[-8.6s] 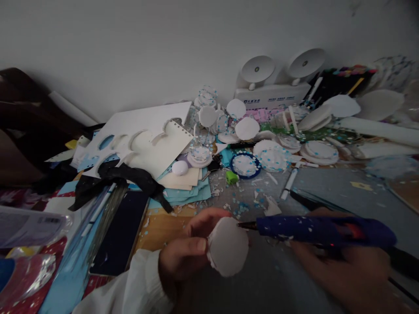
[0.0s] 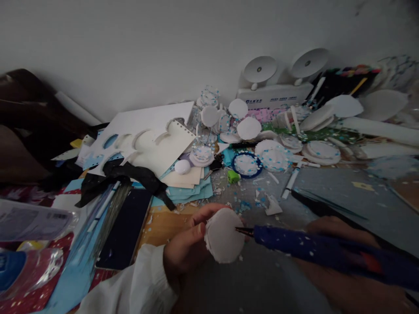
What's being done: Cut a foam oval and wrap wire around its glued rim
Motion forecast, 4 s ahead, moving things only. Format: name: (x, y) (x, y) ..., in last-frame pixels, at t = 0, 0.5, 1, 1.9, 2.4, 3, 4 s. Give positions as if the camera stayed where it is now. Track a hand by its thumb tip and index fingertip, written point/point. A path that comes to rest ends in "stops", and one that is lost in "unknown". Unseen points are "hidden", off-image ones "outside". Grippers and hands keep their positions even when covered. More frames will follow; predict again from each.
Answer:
white foam oval: (225, 235) (223, 238) (225, 239) (222, 260) (224, 240) (240, 260) (244, 286)
blue hot glue gun: (337, 253) (385, 225) outside stops
thin silver wire: hidden hidden hidden hidden (309, 184) (301, 262) (297, 267)
left hand: (203, 226)/(228, 211) (200, 226)/(225, 212) (201, 227)/(226, 213) (197, 248)/(228, 227) (203, 228)/(228, 214) (222, 261)/(245, 229) (227, 245)/(258, 264)

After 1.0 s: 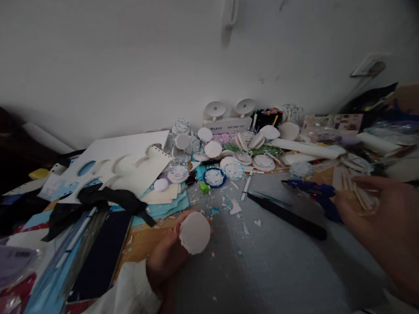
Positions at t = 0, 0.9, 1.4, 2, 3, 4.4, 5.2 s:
white foam oval: (195, 233) (191, 243) (193, 232) (204, 243) (209, 264) (210, 254) (199, 227)
thin silver wire: hidden hidden (244, 184) (243, 237) (245, 243) (220, 236) hidden
left hand: (176, 226)/(196, 214) (172, 238)/(195, 222) (177, 225)/(197, 214) (191, 244)/(209, 224) (197, 237)/(221, 249) (198, 240)/(217, 237) (188, 221)/(196, 213)

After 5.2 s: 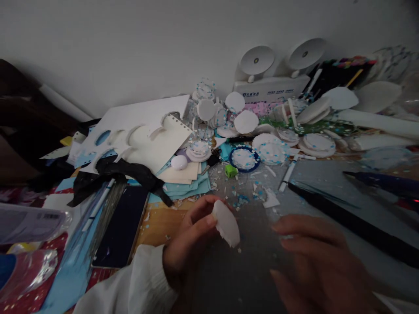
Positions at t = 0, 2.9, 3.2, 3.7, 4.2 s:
white foam oval: (227, 223) (239, 267) (233, 265) (235, 270) (236, 273)
thin silver wire: hidden (270, 230) (263, 211) (261, 215) (261, 220)
left hand: (214, 215)/(222, 203) (227, 268)/(251, 238) (217, 236)/(250, 245) (220, 236)/(254, 253) (221, 242)/(258, 255)

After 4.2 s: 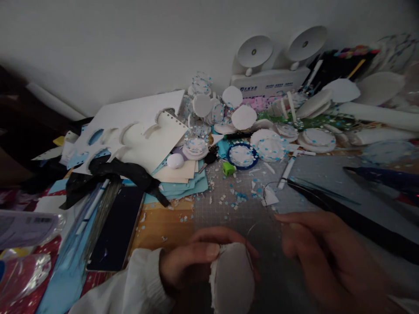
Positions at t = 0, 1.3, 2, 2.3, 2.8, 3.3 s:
white foam oval: (232, 279) (238, 270) (234, 273) (233, 269) (236, 260) (233, 258)
thin silver wire: (259, 222) (259, 237) (255, 218) (255, 219) (247, 231) (235, 248)
left hand: (217, 246)/(255, 258) (230, 257)/(253, 241) (216, 243)/(250, 244) (220, 245)/(248, 241) (221, 240)/(245, 234) (219, 236)/(246, 234)
right hand: (289, 227)/(274, 220) (284, 242)/(267, 233) (279, 227)/(263, 219) (280, 235)/(265, 224) (285, 262)/(256, 240) (259, 286)/(235, 265)

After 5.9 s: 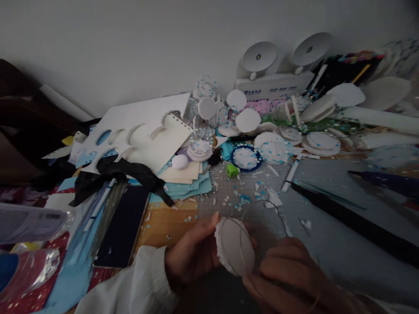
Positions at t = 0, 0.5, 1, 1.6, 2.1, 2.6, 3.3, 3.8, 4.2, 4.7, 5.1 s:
white foam oval: (235, 246) (238, 250) (241, 255) (239, 234) (232, 232) (237, 238) (232, 248) (234, 255) (237, 257) (238, 256) (233, 261)
thin silver wire: (241, 247) (240, 249) (238, 252) (231, 240) (236, 220) (243, 218) (238, 240) (239, 243) (241, 242) (242, 242) (237, 236)
left hand: (219, 213)/(254, 232) (220, 236)/(253, 223) (223, 240)/(257, 234) (225, 224)/(247, 224) (228, 230)/(237, 228) (212, 224)/(223, 223) (234, 252)/(224, 269) (236, 258)/(231, 274) (235, 256)/(243, 269) (232, 254)/(246, 263) (228, 243)/(230, 270)

